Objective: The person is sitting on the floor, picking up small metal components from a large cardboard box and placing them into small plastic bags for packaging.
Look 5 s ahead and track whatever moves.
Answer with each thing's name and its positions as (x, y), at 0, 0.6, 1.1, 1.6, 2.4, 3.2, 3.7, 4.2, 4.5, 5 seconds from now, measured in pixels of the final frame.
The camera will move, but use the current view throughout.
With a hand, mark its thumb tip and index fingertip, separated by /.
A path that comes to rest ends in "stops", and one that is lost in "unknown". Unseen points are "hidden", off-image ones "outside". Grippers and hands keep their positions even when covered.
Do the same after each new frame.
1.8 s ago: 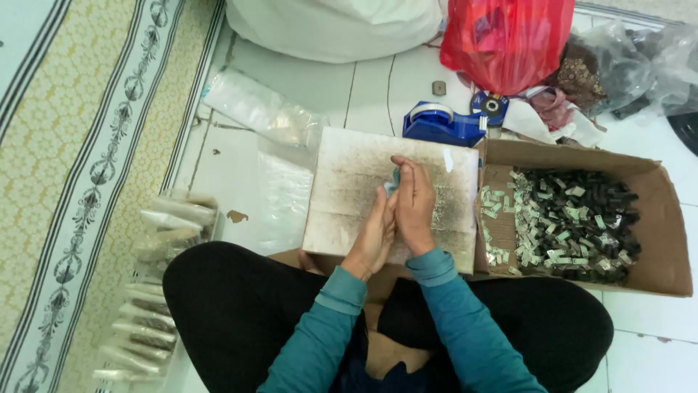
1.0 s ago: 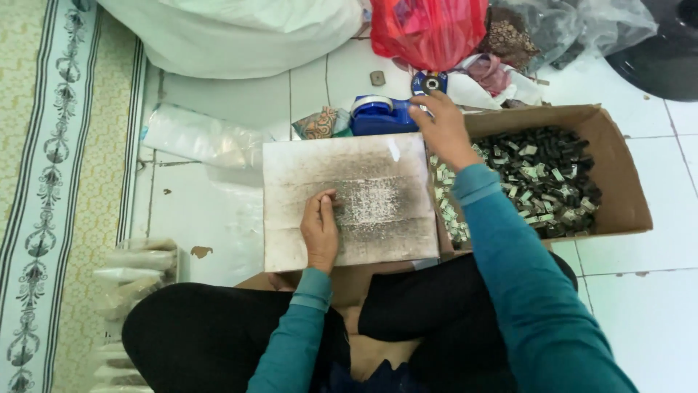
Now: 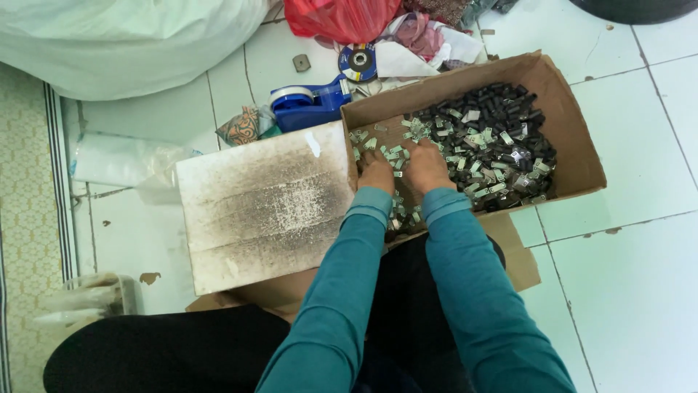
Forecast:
handful of small metal plates: hidden hidden (398, 159) (384, 166) (392, 173) (388, 167) (357, 178) (296, 205) (311, 190) (289, 206)
left hand: (380, 177)/(372, 150) (387, 172)/(384, 161) (392, 172)/(392, 151) (373, 172)/(371, 150) (348, 164)/(368, 157) (363, 178)/(364, 154) (330, 188)/(327, 165) (259, 208)/(256, 184) (272, 187)/(270, 165) (389, 189)/(390, 181)
right hand: (410, 164)/(404, 145) (404, 168)/(397, 163) (397, 163)/(395, 157) (381, 166)/(379, 160) (384, 162)/(380, 148) (383, 163)/(373, 152) (349, 175)/(338, 163) (294, 206)/(280, 202) (318, 186)/(304, 184) (411, 170)/(404, 163)

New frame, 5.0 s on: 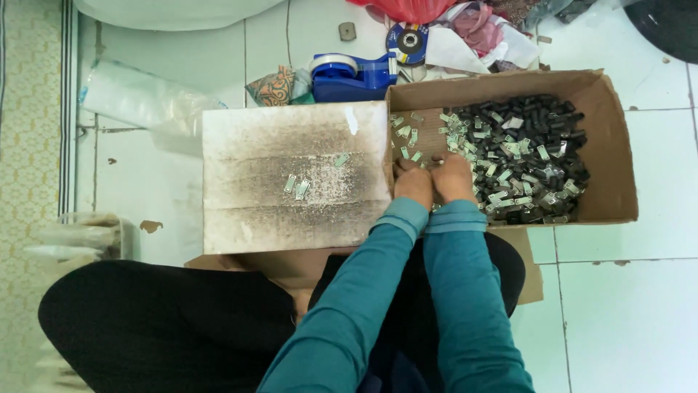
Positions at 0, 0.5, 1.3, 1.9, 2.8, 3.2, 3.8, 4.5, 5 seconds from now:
handful of small metal plates: hidden hidden (440, 150) (447, 148) (437, 145) (354, 153) (326, 160) stops
left hand: (415, 182)/(416, 174) (416, 180)/(413, 173) (438, 152)/(438, 134) (433, 144)/(437, 129) (421, 122)/(439, 123) (327, 134)/(349, 127) (430, 187)/(433, 179) (428, 197)/(429, 201) (450, 158)/(447, 149)
right hand: (438, 168)/(431, 159) (433, 170)/(431, 171) (444, 140)/(446, 138) (461, 146)/(459, 132) (447, 142)/(445, 131) (363, 155)/(353, 133) (452, 179)/(439, 168) (434, 184)/(434, 180) (453, 143)/(451, 143)

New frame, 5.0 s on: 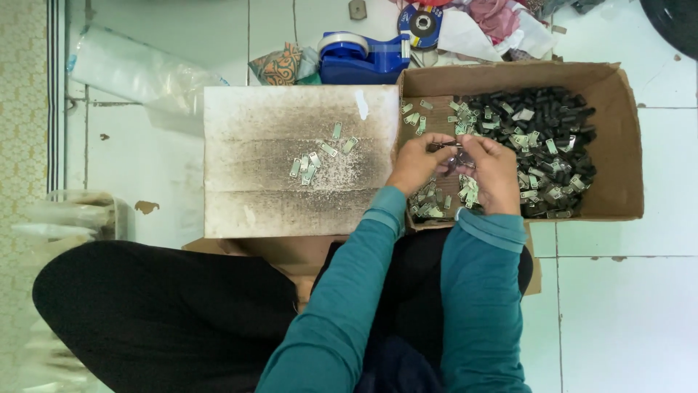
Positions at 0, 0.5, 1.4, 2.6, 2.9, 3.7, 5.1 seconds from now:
handful of small metal plates: (453, 156) (451, 154) (455, 141) (433, 144) (369, 151) (333, 166) (333, 166)
left hand: (458, 152)/(455, 142) (441, 131)/(452, 136) (434, 143)/(442, 119) (412, 121)/(435, 127) (343, 129)/(373, 131) (436, 166)/(438, 160) (432, 136)/(432, 112)
right hand: (463, 137)/(459, 137) (468, 132)/(461, 135) (469, 142)/(472, 115) (453, 137)/(452, 117) (391, 141)/(383, 123) (450, 159)/(442, 149) (455, 137)/(453, 129)

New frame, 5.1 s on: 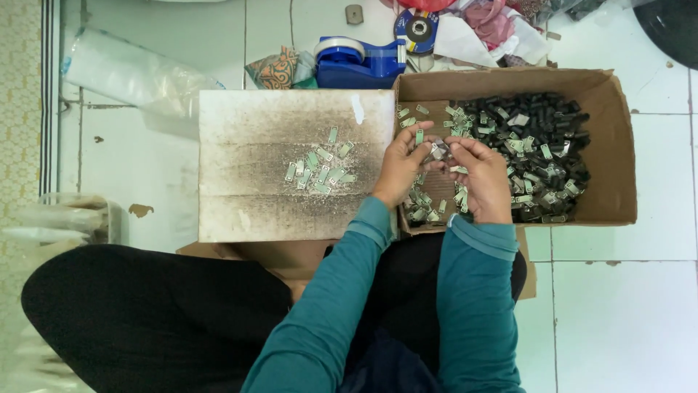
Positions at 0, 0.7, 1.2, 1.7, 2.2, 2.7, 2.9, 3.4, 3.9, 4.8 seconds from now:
handful of small metal plates: (435, 147) (435, 152) (429, 151) (425, 152) (426, 150) (425, 152) (429, 158) (397, 171) (321, 161) (317, 174)
left hand: (429, 145)/(429, 122) (431, 151)/(437, 127) (424, 140)/(429, 117) (422, 140)/(428, 117) (414, 135)/(430, 121) (420, 144)/(427, 121) (425, 155)/(413, 120) (384, 179)/(391, 153) (295, 159)/(300, 133) (188, 177)/(174, 173)
right hand: (451, 146)/(449, 139) (447, 147)/(454, 139) (458, 150)/(458, 146) (433, 149)/(434, 144) (446, 145)/(444, 137) (437, 148)/(433, 141) (439, 150)/(436, 144) (406, 161)/(401, 153) (344, 155)/(328, 150) (192, 199)/(195, 196)

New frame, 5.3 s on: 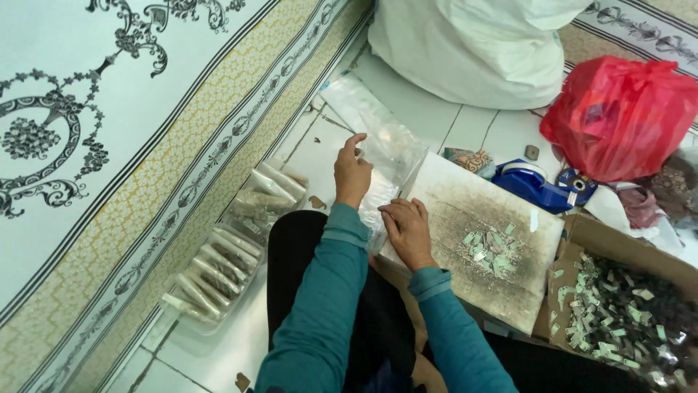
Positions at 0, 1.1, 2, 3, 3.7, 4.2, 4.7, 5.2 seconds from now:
small clear plastic bag: (377, 188) (439, 266) (470, 290) (481, 296) (496, 266) (507, 273) (554, 217) (457, 243)
left hand: (360, 161)/(361, 137) (427, 209)/(429, 209) (458, 243)/(464, 227) (481, 279)/(502, 284) (486, 245)/(508, 230) (501, 248)/(520, 234) (536, 198)/(586, 166) (497, 262)/(517, 251)
right hand: (383, 213)/(379, 210) (440, 322)/(437, 309) (507, 292)/(507, 287) (519, 276)/(520, 279) (506, 229)/(515, 225) (539, 246)/(541, 239) (508, 256)/(507, 247) (553, 273)/(555, 264)

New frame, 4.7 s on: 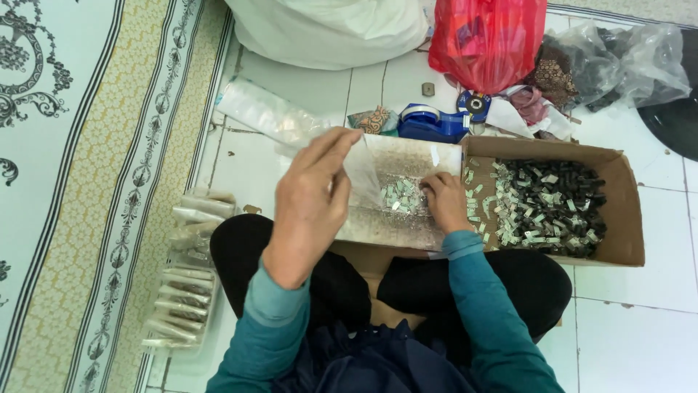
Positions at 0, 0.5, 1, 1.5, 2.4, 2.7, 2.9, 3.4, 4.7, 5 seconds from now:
small clear plastic bag: (363, 177) (362, 203) (385, 193) (395, 200) (376, 192) (393, 197) (370, 200) (385, 197) (363, 190) (367, 192)
left hand: (335, 171)/(357, 135) (393, 208)/(408, 192) (366, 190)/(383, 156) (387, 196)/(402, 179) (354, 186)/(370, 151) (377, 184)/(389, 159) (392, 191)/(400, 173) (365, 188)/(374, 162) (343, 185)/(354, 153) (349, 188)/(359, 150)
right hand: (425, 191)/(422, 183) (432, 201)/(431, 194) (435, 185)/(434, 176) (430, 191)/(434, 183) (411, 181)/(403, 172) (418, 182)/(420, 176) (430, 182)/(432, 175) (408, 187)/(408, 177) (400, 187)/(402, 179) (412, 187)/(414, 185)

